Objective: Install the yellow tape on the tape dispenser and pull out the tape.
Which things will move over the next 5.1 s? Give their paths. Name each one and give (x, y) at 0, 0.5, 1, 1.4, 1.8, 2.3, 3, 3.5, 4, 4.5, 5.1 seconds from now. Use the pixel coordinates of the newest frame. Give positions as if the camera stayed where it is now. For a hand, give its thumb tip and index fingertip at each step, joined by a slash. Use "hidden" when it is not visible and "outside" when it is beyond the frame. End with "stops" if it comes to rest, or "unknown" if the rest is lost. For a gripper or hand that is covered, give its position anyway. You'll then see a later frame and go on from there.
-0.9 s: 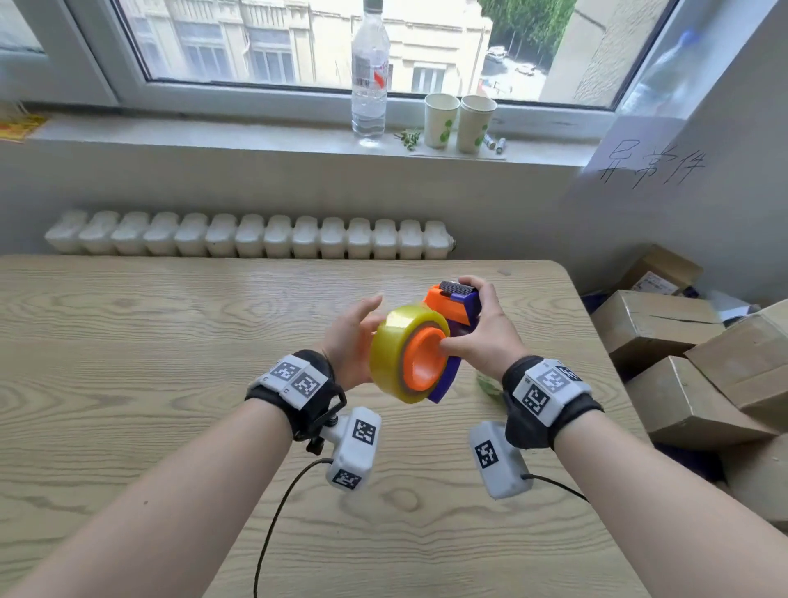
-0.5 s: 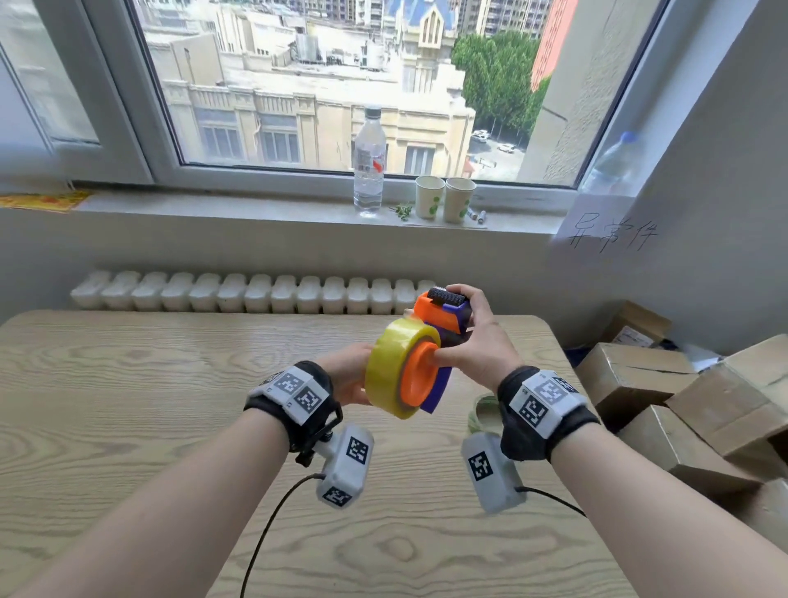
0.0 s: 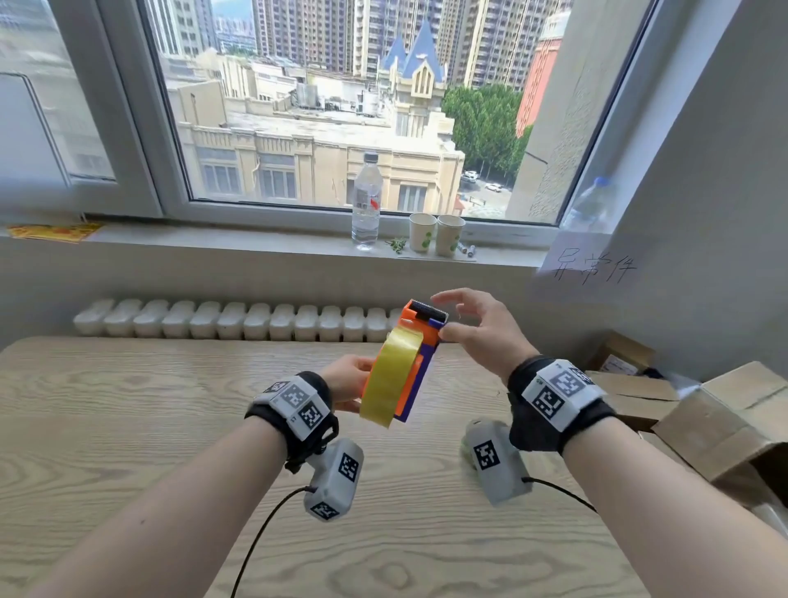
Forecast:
orange and blue tape dispenser with yellow tape roll: (404, 364) (400, 366) (400, 358) (401, 346) (395, 339) (393, 341) (388, 335) (385, 328) (381, 332) (378, 327) (370, 316)
left hand: (389, 385)/(396, 381) (390, 373)/(387, 372) (396, 365)/(391, 335) (397, 364)/(403, 337) (383, 354)/(399, 324) (376, 351)/(396, 321) (369, 331)/(396, 306) (358, 319)/(394, 290) (363, 323)/(390, 292) (361, 318)/(386, 288) (333, 294)/(373, 273)
right hand: (437, 333)/(429, 303) (421, 329)/(430, 334) (422, 325)/(430, 327) (425, 307)/(436, 305) (433, 286)/(442, 285) (430, 275)/(438, 274) (449, 304)/(446, 299) (453, 283)/(447, 322) (439, 306)/(434, 317) (437, 310)/(440, 321) (467, 308)/(471, 318)

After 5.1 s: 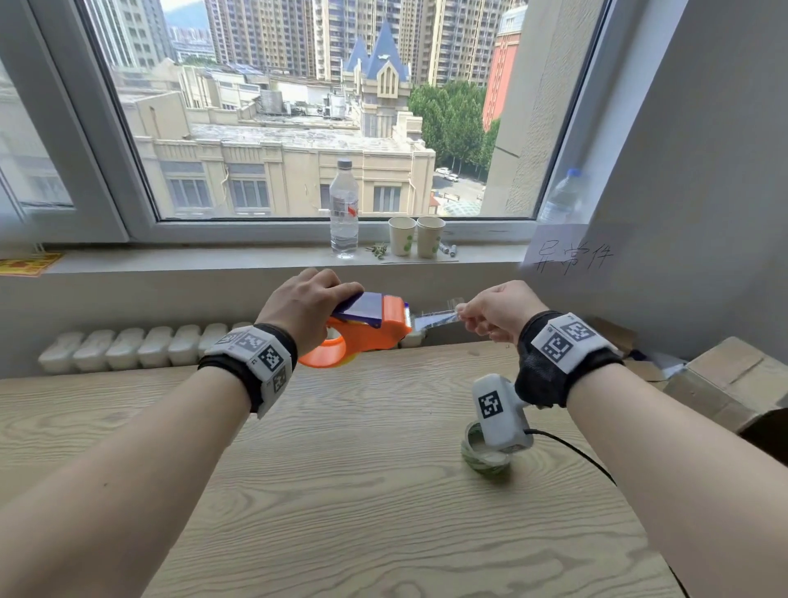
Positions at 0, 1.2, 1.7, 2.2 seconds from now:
orange and blue tape dispenser with yellow tape roll: (359, 330) (345, 413) (365, 425) (373, 437)
small piece of clear tape: (443, 317) (433, 337) (482, 399) (510, 435)
left hand: (318, 311)/(358, 286) (327, 394)/(332, 384) (355, 417)/(348, 406) (377, 409)/(371, 385)
right hand: (458, 314)/(463, 323) (434, 340)/(443, 350) (477, 402)/(485, 413) (503, 437)/(516, 447)

